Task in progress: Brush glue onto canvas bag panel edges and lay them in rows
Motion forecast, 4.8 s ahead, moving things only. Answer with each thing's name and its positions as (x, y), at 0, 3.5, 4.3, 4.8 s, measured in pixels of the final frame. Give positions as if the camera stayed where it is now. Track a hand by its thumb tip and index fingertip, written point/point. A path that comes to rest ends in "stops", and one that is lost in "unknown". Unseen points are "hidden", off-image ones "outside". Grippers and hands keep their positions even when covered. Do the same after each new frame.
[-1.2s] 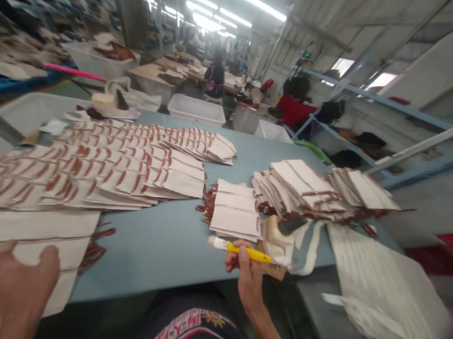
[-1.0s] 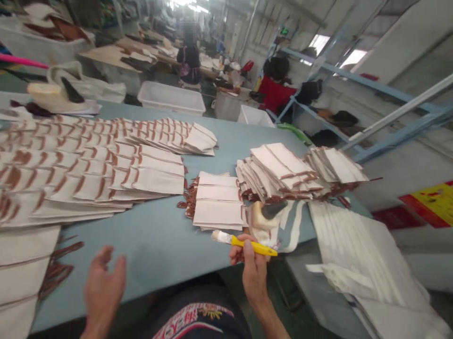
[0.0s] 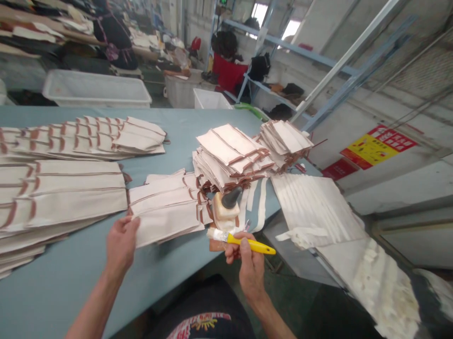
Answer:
yellow-handled glue brush: (242, 242) (243, 249) (242, 250) (223, 254)
brown-trimmed canvas bag panel: (165, 211) hidden hidden (108, 321)
right hand: (244, 237)/(234, 240) (243, 251)/(233, 247) (247, 258)/(231, 252) (224, 250)/(213, 252)

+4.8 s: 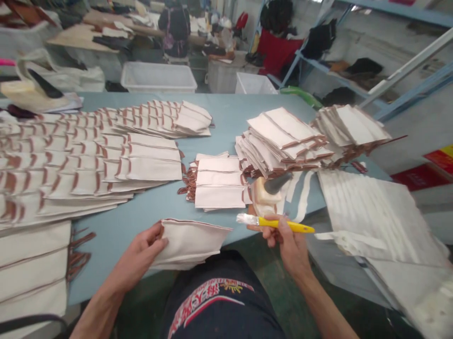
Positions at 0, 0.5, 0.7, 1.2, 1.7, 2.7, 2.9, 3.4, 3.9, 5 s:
yellow-handled glue brush: (275, 223) (254, 243) (229, 268) (244, 276) (254, 268) (233, 248) (220, 241) (224, 233) (251, 217) (270, 255)
brown-trimmed canvas bag panel: (191, 243) (194, 256) (193, 265) (203, 286) (165, 242) (175, 235) (179, 234) (177, 234) (178, 240) (182, 268)
left hand: (172, 236)/(176, 234) (181, 251)/(183, 245) (179, 267)/(177, 257) (174, 278)/(178, 275) (173, 271)/(187, 274) (172, 260)/(188, 261) (174, 259)/(188, 260) (176, 261)/(193, 258) (176, 255)/(184, 259) (161, 288)/(146, 267)

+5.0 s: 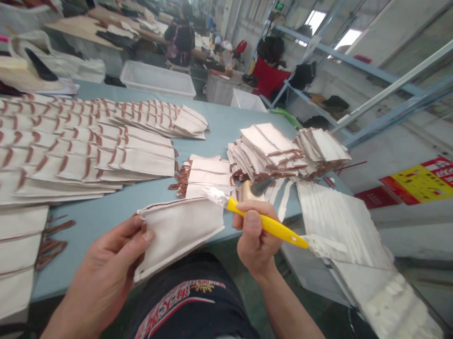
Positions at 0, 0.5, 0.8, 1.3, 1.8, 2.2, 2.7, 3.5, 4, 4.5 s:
yellow-handled glue brush: (253, 217) (240, 239) (227, 202) (227, 179) (239, 258) (234, 257) (207, 245) (218, 199) (240, 221) (218, 203)
brown-trimmed canvas bag panel: (180, 234) (185, 229) (187, 227) (191, 223) (178, 268) (180, 243) (178, 245) (186, 235) (181, 254) (178, 243)
right hand: (244, 214)/(232, 212) (224, 243)/(211, 237) (219, 203)/(210, 198) (220, 171)/(212, 173) (224, 260)/(207, 255) (211, 261)/(196, 269) (211, 237)/(197, 245) (231, 186)/(213, 203) (259, 215)/(237, 230) (225, 208)/(208, 206)

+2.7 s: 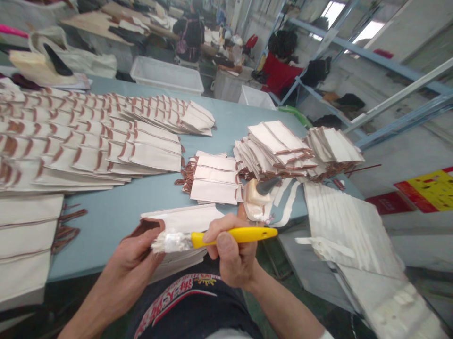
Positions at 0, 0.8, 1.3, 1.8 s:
yellow-handled glue brush: (214, 238) (226, 194) (249, 216) (226, 197)
brown-trimmed canvas bag panel: (184, 237) (192, 228) (188, 246) (185, 234)
left hand: (182, 245)/(170, 255) (180, 224)/(181, 228) (181, 215)/(171, 206) (185, 230)/(169, 203)
right hand: (218, 231)/(203, 239) (240, 182)/(221, 198) (269, 212)/(245, 225) (234, 203)/(216, 201)

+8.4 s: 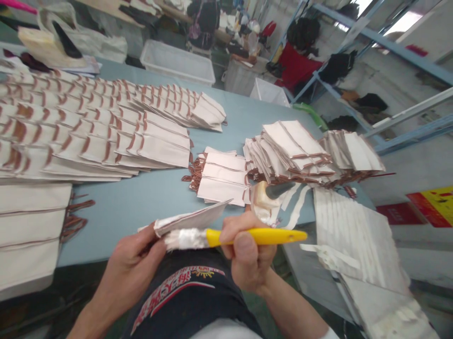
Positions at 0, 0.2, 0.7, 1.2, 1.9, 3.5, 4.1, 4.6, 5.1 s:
yellow-handled glue brush: (234, 237) (250, 215) (236, 233) (237, 217) (293, 246) hidden (220, 202) (205, 201) (309, 213)
brown-trimmed canvas bag panel: (188, 221) (195, 232) (194, 240) (200, 240) (189, 226) (187, 206) (21, 235) (50, 225) (50, 225)
left hand: (174, 236)/(172, 249) (179, 232)/(180, 227) (182, 249)/(186, 227) (179, 256)/(181, 228) (170, 229)/(171, 232) (158, 196)/(155, 199) outside outside unknown
right hand: (227, 233)/(209, 238) (254, 210)/(235, 220) (223, 233)/(206, 235) (227, 219)/(209, 219) (271, 240)/(254, 234) unknown

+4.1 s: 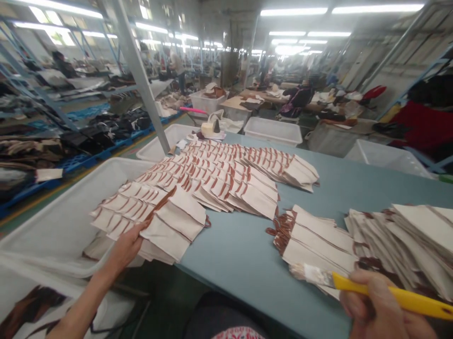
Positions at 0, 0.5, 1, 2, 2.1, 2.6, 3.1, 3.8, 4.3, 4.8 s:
yellow-handled glue brush: (375, 292) (345, 277) outside outside outside (364, 272) (363, 291) (392, 312) outside outside
brown-trimmed canvas bag panel: (322, 248) (322, 248) (322, 248) (332, 242) (338, 239) (316, 296) (334, 313) (305, 306) (290, 262) (294, 267)
left hand: (144, 234)/(154, 224) (129, 240)/(125, 232) unknown
right hand: (362, 268)/(346, 280) (343, 262)/(330, 270) outside outside outside (347, 264)/(329, 256) (346, 284)/(320, 274) (447, 317)/(376, 301) outside outside

